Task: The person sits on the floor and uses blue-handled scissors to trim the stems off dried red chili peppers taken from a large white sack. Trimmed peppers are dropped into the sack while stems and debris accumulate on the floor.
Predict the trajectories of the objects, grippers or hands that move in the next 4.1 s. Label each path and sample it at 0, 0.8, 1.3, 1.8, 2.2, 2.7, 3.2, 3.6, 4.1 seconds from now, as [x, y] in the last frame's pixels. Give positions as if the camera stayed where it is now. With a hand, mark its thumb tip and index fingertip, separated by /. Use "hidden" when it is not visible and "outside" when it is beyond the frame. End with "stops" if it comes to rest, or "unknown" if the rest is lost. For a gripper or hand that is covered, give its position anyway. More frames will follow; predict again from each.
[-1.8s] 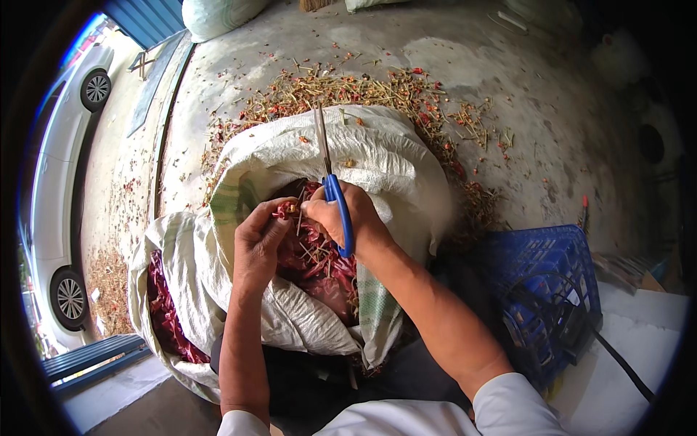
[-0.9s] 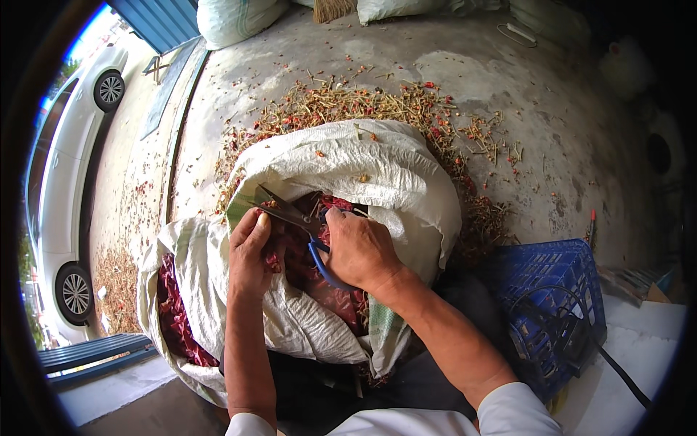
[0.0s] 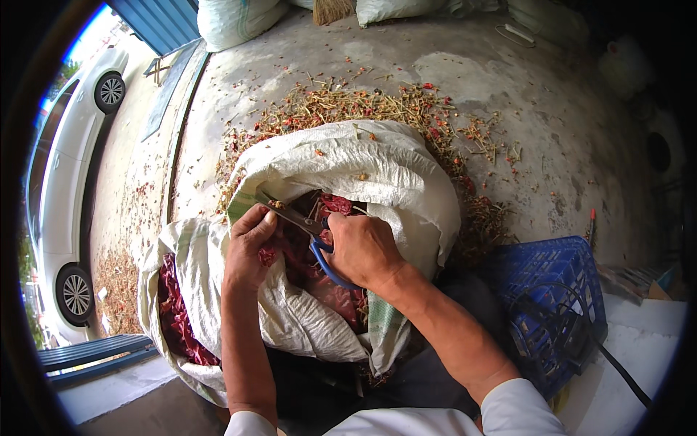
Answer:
blue-handled scissors: [311, 229] [348, 171] [351, 167] [323, 193] [315, 207] [311, 209] [306, 227] [305, 235] [295, 250]
handful of dried red chilies: hidden hidden hidden [275, 249] [278, 229] [267, 229] [250, 223] [249, 224] [246, 219]
left hand: [273, 213]/[279, 216] [182, 278]/[168, 272] [296, 287]/[297, 280] [273, 248]/[275, 243] [266, 227]/[269, 219] [273, 229]/[279, 211] [252, 216]/[258, 208] [253, 222]/[261, 218] [250, 216]/[259, 209]
right hand: [320, 242]/[340, 237] [321, 183]/[348, 214] [327, 178]/[348, 210] [307, 216]/[334, 218] [303, 231]/[329, 228] [298, 236]/[320, 231] [303, 248]/[327, 236] [306, 251]/[330, 241] [281, 278]/[311, 275]

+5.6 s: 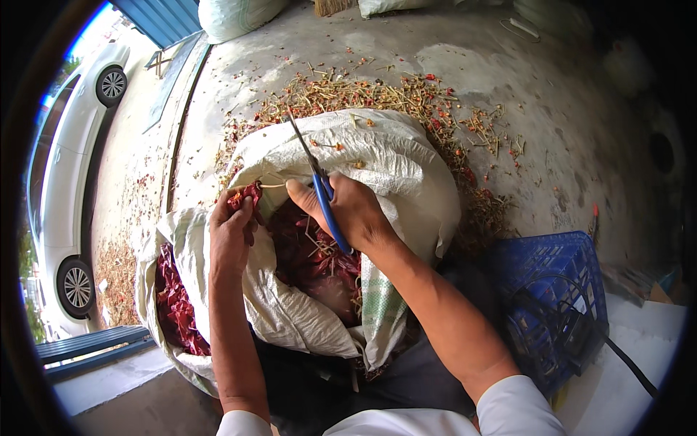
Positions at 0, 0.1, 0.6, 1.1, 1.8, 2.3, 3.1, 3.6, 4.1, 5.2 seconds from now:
blue-handled scissors: [316, 172] [308, 187] [299, 206] [297, 211] [376, 147] [377, 141] [371, 147] [336, 162] [316, 170] [353, 152]
handful of dried red chilies: [245, 197] [239, 196] [232, 198] [245, 203] [244, 204] [301, 226] [309, 224] [226, 224] [251, 231] [246, 211]
left hand: [249, 198]/[251, 193] [240, 197]/[243, 189] [231, 202]/[235, 184] [259, 200]/[260, 194] [252, 201]/[251, 193] [311, 231]/[305, 223] [325, 229]/[318, 218] [237, 230]/[243, 217] [271, 243]/[273, 228] [264, 207]/[266, 193]
right hand: [289, 186]/[331, 220] [283, 206]/[326, 222] [280, 233]/[326, 222] [285, 237]/[327, 224] [381, 125]/[343, 161] [364, 128]/[342, 167] [352, 133]/[340, 169] [305, 179]/[323, 215] [283, 200]/[297, 207] [319, 182]/[318, 176]

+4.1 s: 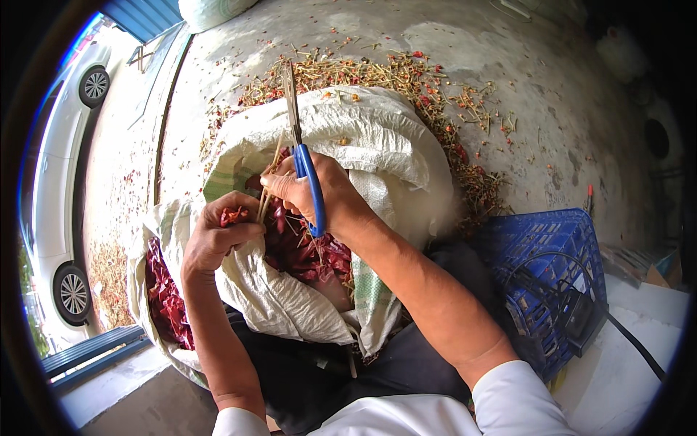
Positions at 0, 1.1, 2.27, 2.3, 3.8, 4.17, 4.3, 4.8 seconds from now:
blue-handled scissors: [298, 147] [337, 126] [288, 189] [288, 193] [348, 127] [289, 172] [283, 179] [286, 185]
handful of dried red chilies: [234, 217] [228, 196] [197, 190] [198, 189] [240, 176] [237, 179] [233, 183] [228, 187]
left hand: [255, 228]/[257, 212] [246, 190]/[248, 175] [210, 184]/[209, 168] [210, 184]/[210, 168] [258, 179]/[250, 164] [245, 170]/[244, 164] [241, 171]/[242, 165] [239, 181]/[240, 166]
right hand: [265, 180]/[281, 188] [302, 159]/[301, 153] [282, 217]/[314, 201] [282, 220]/[313, 201] [324, 121]/[313, 156] [265, 206]/[315, 191] [268, 216]/[314, 191] [282, 213]/[316, 185]

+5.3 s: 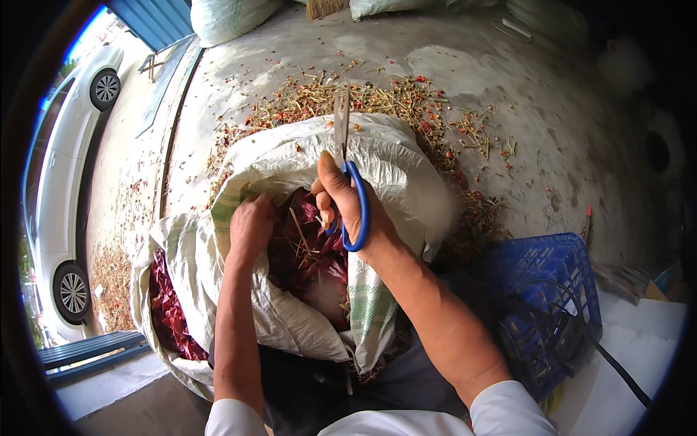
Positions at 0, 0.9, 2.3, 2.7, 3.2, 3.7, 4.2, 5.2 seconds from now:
blue-handled scissors: [343, 167] [297, 225] [384, 154] [383, 159] [366, 163] [320, 186] [289, 219] [291, 233]
handful of dried red chilies: [257, 209] [226, 206] [163, 271] hidden hidden hidden hidden hidden
sprig of dried red chilies: hidden hidden hidden hidden hidden [278, 244] [233, 222] [221, 216]
left hand: [270, 214]/[271, 200] [245, 211]/[233, 195] [178, 257]/[167, 240] [191, 266]/[181, 252] [311, 247]/[311, 231] [278, 255]/[282, 235] [230, 228]/[228, 218] [221, 224]/[217, 209]
right hand: [324, 158]/[317, 196] [282, 251]/[323, 238] [389, 134]/[345, 162] [380, 134]/[344, 164] [363, 143]/[337, 175] [302, 182]/[305, 206] [271, 241]/[307, 244] [284, 260]/[317, 238]

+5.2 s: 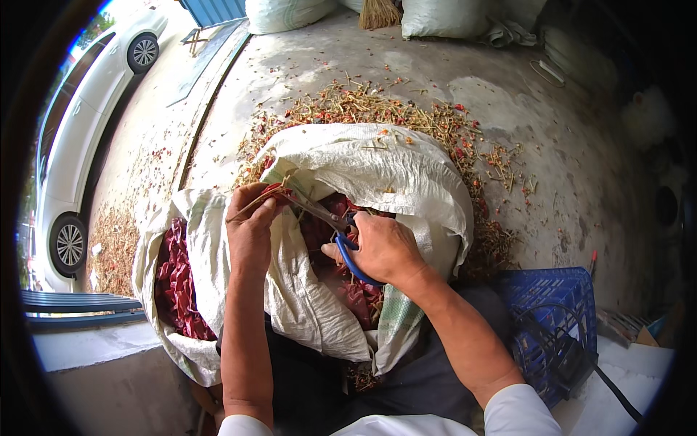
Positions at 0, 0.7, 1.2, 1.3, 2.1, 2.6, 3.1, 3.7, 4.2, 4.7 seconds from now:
blue-handled scissors: [340, 225] [338, 228] [330, 231] [327, 230] [341, 224] [421, 167] [416, 162] [404, 179] stops
sprig of dried red chilies: [272, 193] [279, 201] [276, 194] [276, 195] [299, 186] [281, 205] [273, 209] hidden hidden hidden
left hand: [270, 201]/[269, 185] [282, 210]/[275, 198] [280, 195]/[276, 192] [280, 195]/[277, 192] [296, 189]/[289, 185] [278, 208]/[272, 194] [273, 220]/[258, 193] [164, 284]/[151, 271] [185, 289]/[180, 285] [190, 289]/[187, 285]
right hand: [330, 248]/[363, 234] [334, 246]/[363, 242] [319, 252]/[349, 250] [316, 254]/[347, 253] [348, 198]/[351, 230] [436, 148]/[387, 167] [417, 149]/[385, 171] [409, 160]/[379, 183] [403, 164]/[376, 186] [404, 167]/[378, 188]

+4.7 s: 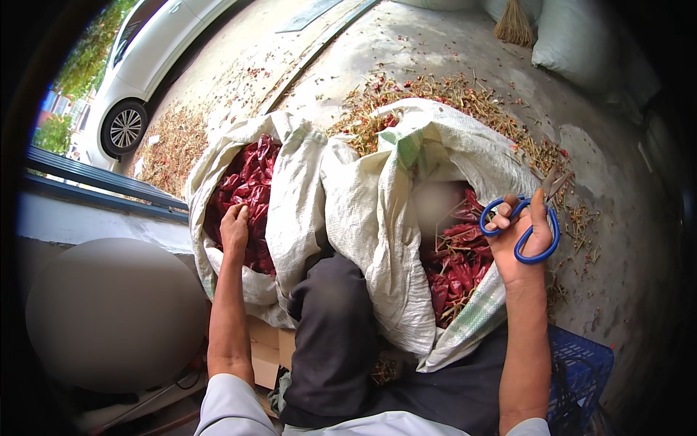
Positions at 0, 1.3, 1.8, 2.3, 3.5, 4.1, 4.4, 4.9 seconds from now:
blue-handled scissors: [534, 205] [515, 209] [522, 182] [523, 188] [482, 205] [482, 205] [509, 197] [531, 200]
dried red chili pepper: [242, 211] [236, 211] [473, 189] [493, 187] [460, 173] [467, 172] [457, 171] hidden
left hand: [249, 211]/[247, 205] [242, 211]/[236, 205] [450, 190]/[456, 181] [485, 191]/[491, 178] [462, 173]/[464, 175] [464, 169]/[464, 171] [452, 172]/[458, 162] [248, 182]/[236, 175]
right hand: [541, 191]/[511, 198] [497, 206]/[481, 218] [496, 186]/[486, 194] [503, 191]/[497, 204] [481, 226]/[499, 216] [477, 218]/[486, 227] [488, 203]/[491, 229] [511, 204]/[508, 220]

